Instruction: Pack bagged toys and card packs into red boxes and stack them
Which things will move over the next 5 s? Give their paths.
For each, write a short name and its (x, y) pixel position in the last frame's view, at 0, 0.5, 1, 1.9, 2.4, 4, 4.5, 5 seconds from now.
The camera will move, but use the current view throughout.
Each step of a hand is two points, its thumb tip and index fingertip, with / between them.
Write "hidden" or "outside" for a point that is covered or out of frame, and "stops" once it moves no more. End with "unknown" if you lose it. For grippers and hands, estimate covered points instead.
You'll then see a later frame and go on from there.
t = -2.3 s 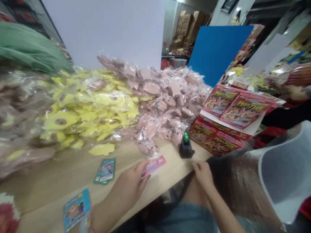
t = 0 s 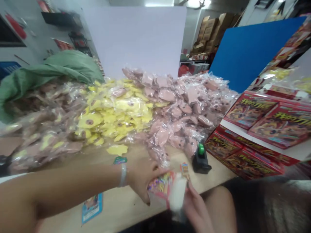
red toy box: (164, 188) (152, 159) (161, 169) (148, 172) hidden outside outside outside
small bunch of trading cards: (185, 172) (167, 155) (226, 164) (188, 138) (169, 145) hidden hidden hidden
bagged pink toy: (179, 210) (161, 168) (181, 197) (181, 197) (167, 160) hidden hidden hidden
left hand: (147, 207)/(170, 169) (157, 155)/(162, 158) (160, 192)/(160, 157) (149, 174)/(156, 176) unknown
right hand: (188, 182)/(183, 179) (168, 155)/(167, 155) (231, 177)/(231, 172) (190, 141)/(190, 139) (170, 144)/(170, 143) unknown

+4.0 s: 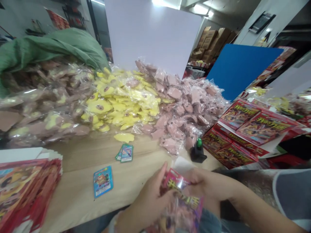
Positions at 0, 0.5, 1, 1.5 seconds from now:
red toy box: (177, 206) (182, 217) (176, 221) (178, 227)
left hand: (179, 195)/(169, 162) (175, 213)/(169, 199) (169, 213)/(157, 179) outside/(159, 182)

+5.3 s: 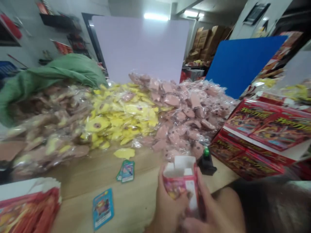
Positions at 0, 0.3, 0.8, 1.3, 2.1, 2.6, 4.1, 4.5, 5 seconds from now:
red toy box: (181, 188) (174, 227) outside outside (176, 194) (171, 186) (154, 192) stops
left hand: (182, 187)/(161, 165) (164, 218)/(162, 194) (165, 224)/(157, 204) outside/(159, 204) (163, 205)/(175, 190) (164, 196)/(170, 190) (105, 228)/(105, 201) (104, 219)/(108, 206) (118, 175)/(122, 170)

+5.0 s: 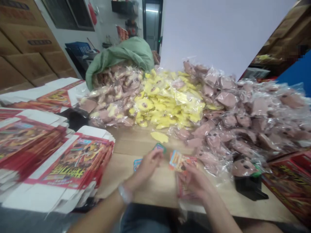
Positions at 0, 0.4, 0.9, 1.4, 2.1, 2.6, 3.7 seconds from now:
red toy box: (189, 184) (189, 184) (210, 182) (217, 185) outside outside outside
small bunch of trading cards: (181, 162) (166, 128) (264, 223) (243, 198) hidden hidden hidden
bagged yellow toy: (159, 137) (159, 128) (241, 202) hidden hidden hidden hidden
left hand: (160, 150)/(161, 148) (161, 128)/(161, 125) (195, 191)/(225, 181) (225, 208)/(240, 179) outside outside/(195, 188) outside
right hand: (179, 158)/(179, 157) (169, 126)/(168, 124) (274, 219)/(265, 205) (249, 200)/(245, 187) outside/(222, 224) (225, 232)/(209, 223) outside/(240, 231)

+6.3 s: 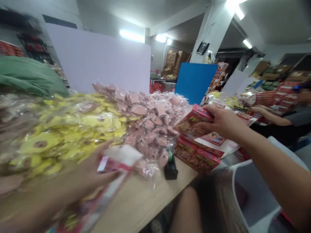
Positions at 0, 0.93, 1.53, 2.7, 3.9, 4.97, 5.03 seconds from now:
red toy box: (195, 123) (215, 131) stops
red toy box: (100, 191) (164, 204) outside (129, 198) (115, 222) (111, 218) (111, 218)
left hand: (140, 164)/(134, 137) (162, 180)/(143, 159) outside (112, 219)/(128, 201) outside/(61, 223) outside outside
right hand: (192, 125)/(196, 117) (171, 204)/(171, 175) outside (173, 167)/(174, 165) (112, 218)/(121, 205) (74, 203)/(75, 210) (72, 204)/(76, 210)

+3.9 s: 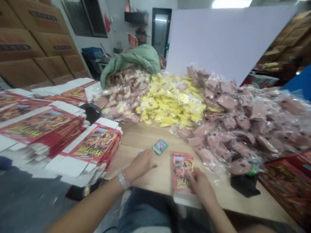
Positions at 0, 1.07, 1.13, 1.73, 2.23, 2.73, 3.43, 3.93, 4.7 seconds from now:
red toy box: (184, 175) (181, 170) (181, 170) (181, 170) (181, 170) (181, 158) (191, 153) (196, 164) (210, 216)
small bunch of trading cards: hidden hidden hidden hidden (182, 148) (183, 97) (243, 169) (223, 171) hidden
left hand: (160, 161)/(161, 150) (147, 158)/(145, 160) (147, 158)/(145, 159) (146, 155)/(147, 160) (175, 141)/(178, 143) (184, 176)/(200, 177) (193, 169)/(203, 142) (200, 182)/(215, 155) (199, 200)/(197, 193)
right hand: (188, 172)/(191, 168) (158, 145)/(158, 149) (158, 145)/(159, 149) (159, 142)/(158, 143) (185, 147)/(185, 150) (188, 92)/(188, 93) (249, 170)/(247, 170) (233, 167)/(220, 159) (231, 208)/(210, 193)

